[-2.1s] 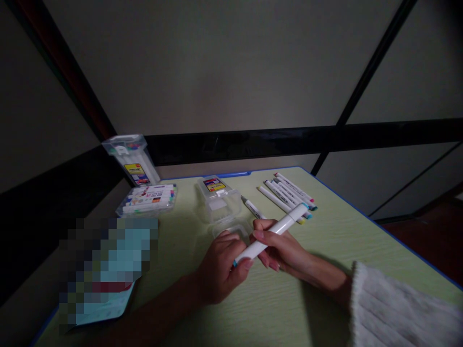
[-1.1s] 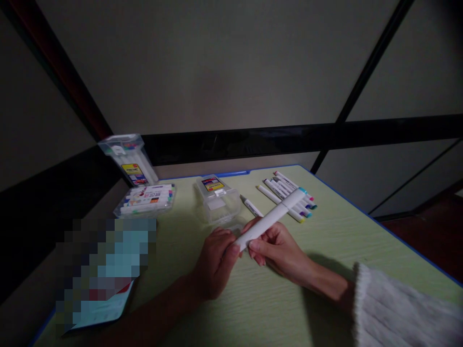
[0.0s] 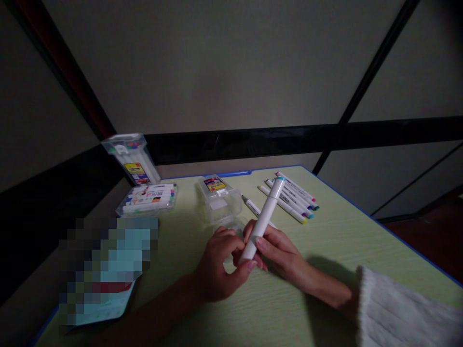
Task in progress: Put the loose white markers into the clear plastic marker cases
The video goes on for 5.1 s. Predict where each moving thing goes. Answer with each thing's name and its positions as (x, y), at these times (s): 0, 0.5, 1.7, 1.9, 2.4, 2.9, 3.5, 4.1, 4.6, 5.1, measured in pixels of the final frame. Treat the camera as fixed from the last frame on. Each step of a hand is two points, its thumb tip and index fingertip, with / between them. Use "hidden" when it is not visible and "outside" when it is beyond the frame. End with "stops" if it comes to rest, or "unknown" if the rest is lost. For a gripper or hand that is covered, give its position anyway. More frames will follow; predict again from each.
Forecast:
white marker with turquoise ends: (263, 221) (260, 225) (238, 227) (239, 225) (250, 225) (256, 225) (255, 226) (254, 224) (255, 217) (265, 212)
left hand: (252, 259)/(246, 266) (264, 284)/(253, 273) (220, 222)/(207, 201) (215, 217)/(205, 211) (222, 225)/(219, 223) (228, 225)/(235, 230) (227, 222)/(235, 231) (226, 222)/(231, 227) (226, 224)/(224, 220) (221, 221)/(222, 217)
right hand: (256, 240)/(247, 245) (257, 237)/(254, 252) (246, 244)/(241, 241) (249, 234)/(245, 235) (262, 211)/(266, 220) (265, 211)/(269, 221) (270, 207)/(269, 222) (271, 207)/(272, 218) (281, 205)/(276, 212) (293, 199)/(287, 208)

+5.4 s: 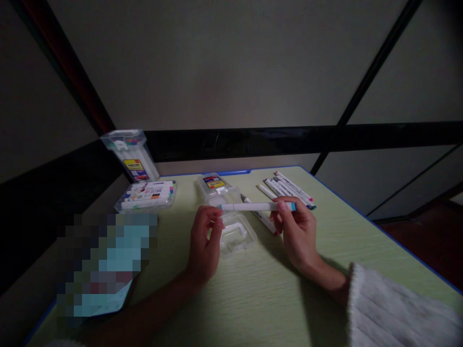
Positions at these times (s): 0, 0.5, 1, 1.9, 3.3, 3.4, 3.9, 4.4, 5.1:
white marker with turquoise ends: (257, 207) (250, 208) (242, 208) (241, 208) (235, 205) (235, 204) (235, 205) (233, 202) (229, 199)
left hand: (221, 218)/(223, 215) (224, 220)/(228, 220) (227, 222)/(232, 223) (236, 230)/(245, 217) (235, 232)/(240, 211) (235, 232)/(240, 211) (234, 232)/(241, 211) (234, 232)/(240, 210) (233, 232)/(237, 212)
right hand: (279, 203)/(275, 204) (262, 214)/(261, 209) (267, 214)/(253, 208) (251, 224)/(242, 212) (246, 232)/(238, 209) (246, 233)/(238, 209) (248, 233)/(250, 220) (247, 235)/(242, 219) (247, 235)/(238, 222)

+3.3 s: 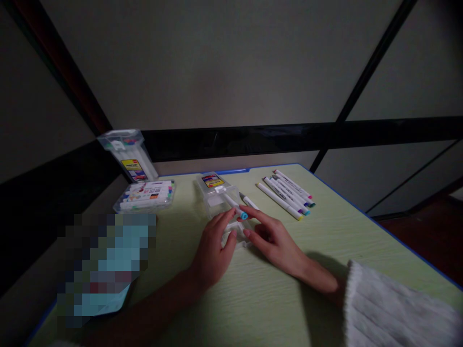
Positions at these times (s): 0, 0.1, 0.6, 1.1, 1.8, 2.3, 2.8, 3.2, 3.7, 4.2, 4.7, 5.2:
white marker with uncapped grey tip: (252, 205) (252, 205) (252, 205) (252, 205) (252, 205) (252, 205) (256, 209) (256, 209) (256, 212) (258, 198) (254, 197) (234, 234)
left hand: (233, 230)/(238, 210) (233, 231)/(239, 210) (232, 231)/(239, 209) (233, 231)/(238, 209) (231, 231)/(235, 211) (230, 230)/(234, 212) (229, 230)/(234, 212) (229, 230)/(236, 215) (229, 231)/(237, 220) (229, 230)/(237, 224) (227, 223)/(225, 216) (218, 220)/(226, 234)
right hand: (245, 231)/(236, 207) (245, 232)/(237, 207) (246, 231)/(248, 218) (245, 233)/(240, 218) (246, 234)/(236, 220) (248, 231)/(240, 226) (260, 221)/(253, 213) (262, 220)/(254, 210) (257, 216)/(256, 210) (262, 207)/(259, 202) (262, 212)/(256, 203) (247, 246)/(234, 234)

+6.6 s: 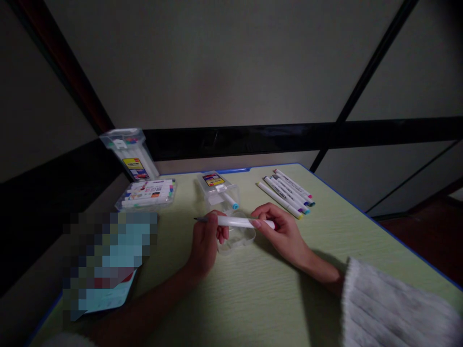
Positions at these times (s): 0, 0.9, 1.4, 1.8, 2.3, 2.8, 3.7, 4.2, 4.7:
right hand: (251, 221)/(252, 221) (259, 206)/(254, 225) (256, 210)/(257, 217) (254, 215)/(256, 213) (255, 212)/(256, 214) (258, 206)/(259, 216) stops

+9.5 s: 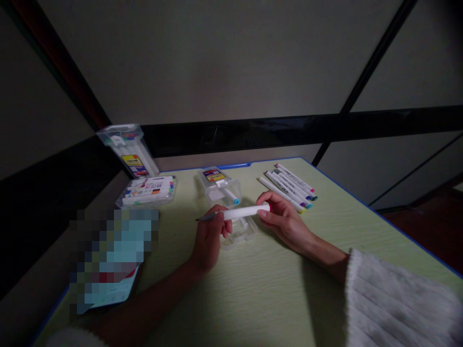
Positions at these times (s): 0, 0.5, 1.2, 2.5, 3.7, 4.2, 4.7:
right hand: (257, 210)/(260, 207) (258, 201)/(255, 213) (257, 205)/(258, 209) (259, 200)/(264, 213) (262, 198)/(265, 209) (262, 201)/(264, 208) (264, 203)/(264, 204)

